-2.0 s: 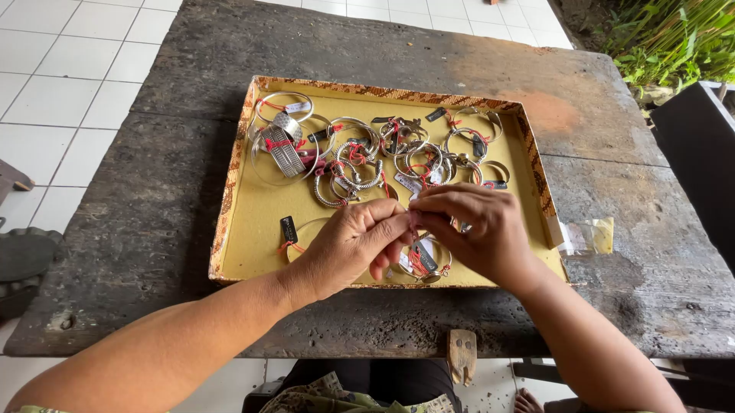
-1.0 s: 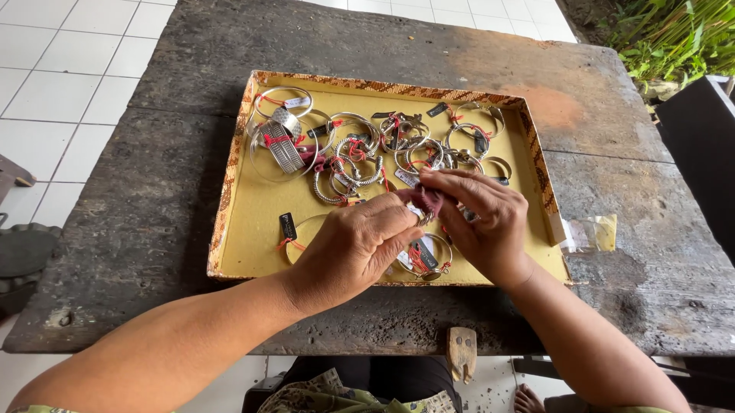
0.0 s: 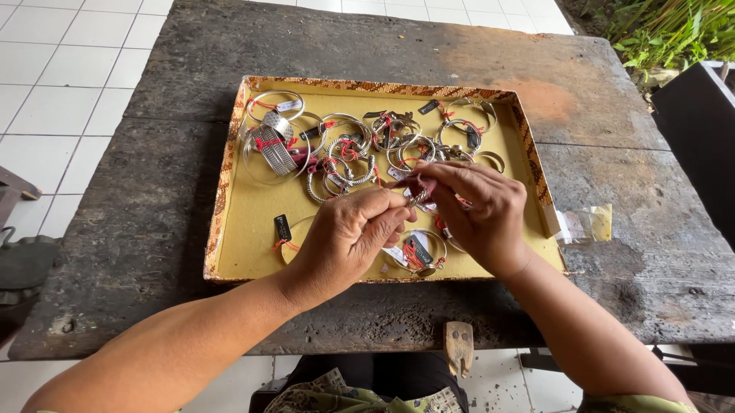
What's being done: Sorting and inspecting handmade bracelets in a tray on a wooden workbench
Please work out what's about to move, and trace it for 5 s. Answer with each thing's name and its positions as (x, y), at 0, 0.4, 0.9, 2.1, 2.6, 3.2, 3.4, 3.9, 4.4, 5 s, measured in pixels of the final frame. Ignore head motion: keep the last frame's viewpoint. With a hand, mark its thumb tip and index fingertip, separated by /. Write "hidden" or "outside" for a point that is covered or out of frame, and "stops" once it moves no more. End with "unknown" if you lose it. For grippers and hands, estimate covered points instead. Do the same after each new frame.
twisted silver bracelet: (413, 204) (421, 207) (407, 203) (419, 228) (421, 203) (407, 206) (403, 210) (409, 186) (404, 207) (397, 185)
maroon polishing cloth: (420, 187) (417, 193) (418, 206) (431, 237) (433, 215) (417, 193) (408, 189) (410, 193) (411, 206) (430, 173)
left hand: (408, 208)/(411, 222) (411, 222)/(416, 228) (399, 204)/(410, 219) (408, 224)/(420, 235) (398, 205)/(411, 221) (399, 206)/(415, 219) (400, 204)/(409, 225) (378, 184)/(393, 201) (393, 195)/(393, 210) (377, 179)/(382, 188)
right hand: (424, 180)/(420, 171) (427, 182)/(417, 171) (423, 198)/(422, 189) (431, 217)/(435, 235) (446, 194)/(439, 205) (424, 183)/(413, 169) (421, 204)/(400, 189) (419, 183)/(411, 182) (414, 206)/(423, 203) (443, 168)/(437, 160)

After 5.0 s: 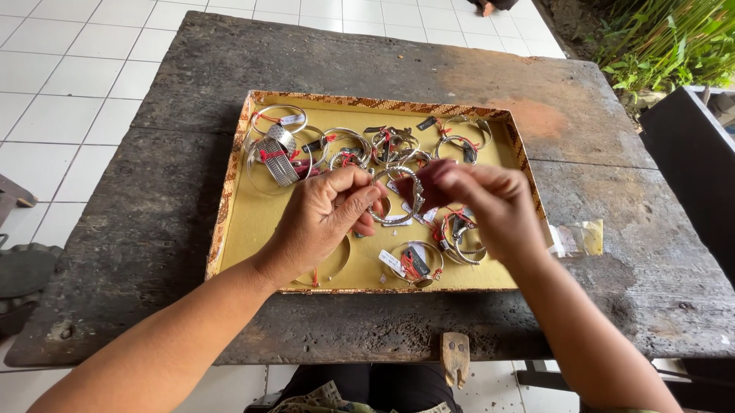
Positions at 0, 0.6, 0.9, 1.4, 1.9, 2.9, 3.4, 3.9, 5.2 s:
twisted silver bracelet: (396, 196) (401, 199) (395, 193) (400, 205) (404, 204) (420, 209) (429, 215) (420, 219) (432, 220)
maroon polishing cloth: (427, 185) (419, 198) (435, 184) (412, 202) (418, 190) (416, 189) (408, 196) (414, 191) (425, 184)
left hand: (377, 190)/(381, 199) (382, 193)/(387, 201) (370, 185)/(379, 193) (385, 205)/(396, 210) (391, 211)/(395, 211) (405, 234)/(412, 235) (414, 245)/(416, 251) (411, 249)/(409, 257) (418, 257)/(418, 260)
right hand: (440, 180)/(435, 173) (422, 192)/(421, 191) (425, 194)/(427, 192) (410, 203)/(415, 189) (423, 189)/(421, 180) (430, 194)/(430, 182) (413, 196)/(414, 198) (426, 197)/(430, 183) (418, 200)/(421, 194)

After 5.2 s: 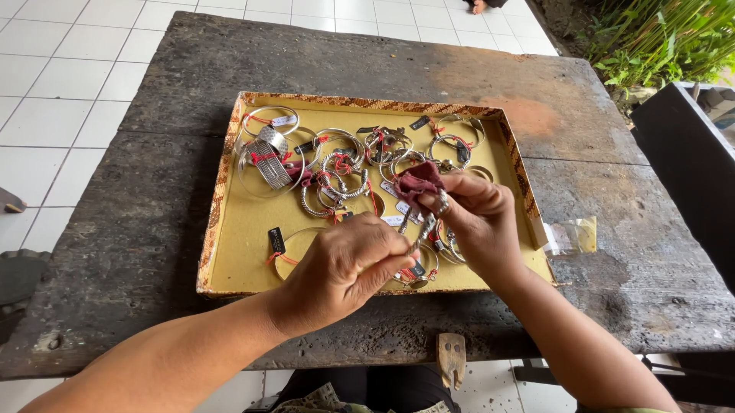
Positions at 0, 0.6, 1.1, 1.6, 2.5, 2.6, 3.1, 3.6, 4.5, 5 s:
twisted silver bracelet: (425, 220) (430, 226) (413, 243) (401, 253) (422, 243) (422, 244) (411, 227) (400, 237) (399, 233) (413, 239)
maroon polishing cloth: (418, 184) (419, 186) (394, 208) (398, 208) (416, 202) (415, 201) (391, 204) (394, 208) (390, 203) (392, 209)
left hand: (412, 258)/(412, 261) (426, 266)/(426, 264) (411, 240)/(404, 213) (408, 245)/(410, 237) (409, 245)/(407, 244) (406, 242)/(402, 240) (400, 231)/(399, 230) (405, 235)/(402, 233) (402, 223)/(398, 221) (399, 231)/(394, 229)
right hand: (412, 200)/(414, 194) (420, 197)/(435, 188) (400, 217)/(408, 209) (411, 220)/(402, 218) (431, 202)/(432, 210) (423, 202)/(430, 211) (397, 217)/(400, 208) (389, 219)/(391, 217) (401, 205)/(403, 207) (403, 216)/(404, 213)

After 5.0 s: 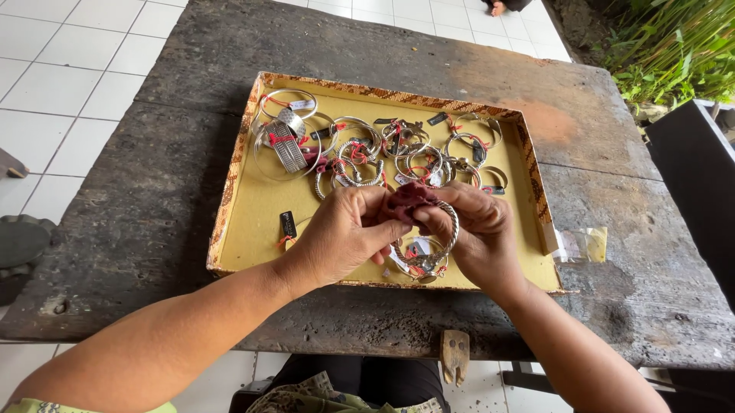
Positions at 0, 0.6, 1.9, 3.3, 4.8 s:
twisted silver bracelet: (427, 235) (431, 247) (408, 210) (427, 210) (429, 217)
left hand: (414, 225)/(408, 223) (414, 228)/(412, 223) (404, 198)/(402, 212) (420, 233)/(419, 228) (427, 249)/(429, 247)
right hand: (420, 211)/(420, 208) (422, 211)/(435, 207) (418, 201)/(425, 199) (407, 201)/(408, 197) (405, 209)/(407, 187)

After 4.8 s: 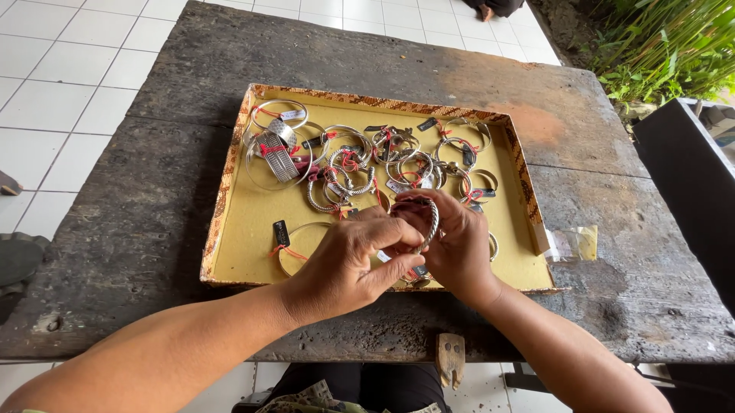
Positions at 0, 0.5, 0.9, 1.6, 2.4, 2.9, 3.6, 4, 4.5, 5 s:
twisted silver bracelet: (420, 221) (404, 191) (409, 213) (395, 187) (412, 210) (413, 215) (404, 194) (413, 202) (408, 198) (397, 184)
maroon polishing cloth: (411, 211) (432, 181) (415, 201) (434, 177) (413, 195) (409, 202) (423, 192) (427, 201) (417, 207) (437, 188)
left hand: (419, 252)/(421, 250) (401, 214)/(402, 213) (418, 238)/(415, 235) (391, 205)/(397, 201) (405, 235)/(411, 232) (410, 233)/(414, 234) (397, 214)/(403, 213) (404, 223)/(410, 221) (405, 224)/(409, 221) (392, 207)/(397, 207)
right hand: (397, 214)/(398, 192) (439, 180)/(417, 191) (422, 209)/(413, 211) (438, 175)/(426, 182) (410, 206)/(404, 196) (406, 213)/(402, 195) (405, 204)/(413, 201) (426, 198)/(440, 199) (400, 210)/(416, 208) (436, 182)/(444, 183)

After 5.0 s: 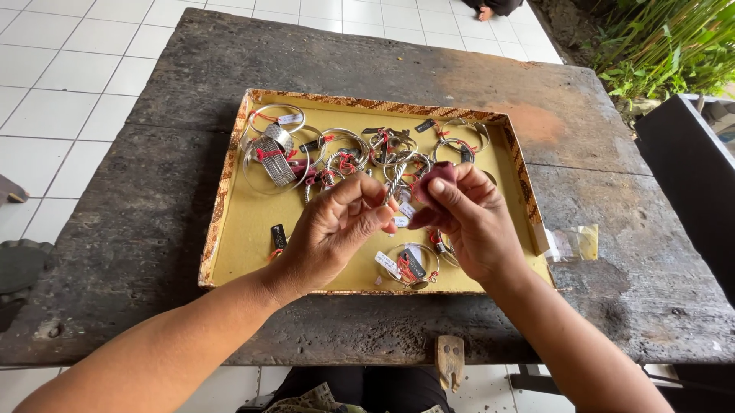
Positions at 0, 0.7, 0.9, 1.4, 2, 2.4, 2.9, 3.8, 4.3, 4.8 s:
twisted silver bracelet: (393, 188) (420, 214) (393, 194) (376, 195) (387, 220) (403, 216) (386, 197) (394, 201) (399, 216) (402, 230)
maroon polishing cloth: (434, 190) (411, 205) (427, 191) (410, 185) (404, 210) (406, 199) (389, 198) (426, 177) (409, 212) (419, 234)
left hand: (388, 211)/(393, 210) (414, 237)/(418, 236) (364, 183)/(380, 188) (356, 181)/(373, 185) (376, 199)/(395, 215) (400, 218)/(410, 232) (392, 208)/(401, 218) (375, 193)/(389, 210) (387, 208)/(393, 233) (391, 213)/(395, 230)
right hand: (433, 185)/(441, 185) (399, 206)/(399, 209) (415, 189)/(413, 200) (423, 185)/(416, 182) (405, 216)/(407, 208) (409, 204)/(417, 204) (406, 206)/(385, 195) (446, 186)/(440, 180) (408, 216)/(403, 205) (418, 232)/(416, 231)

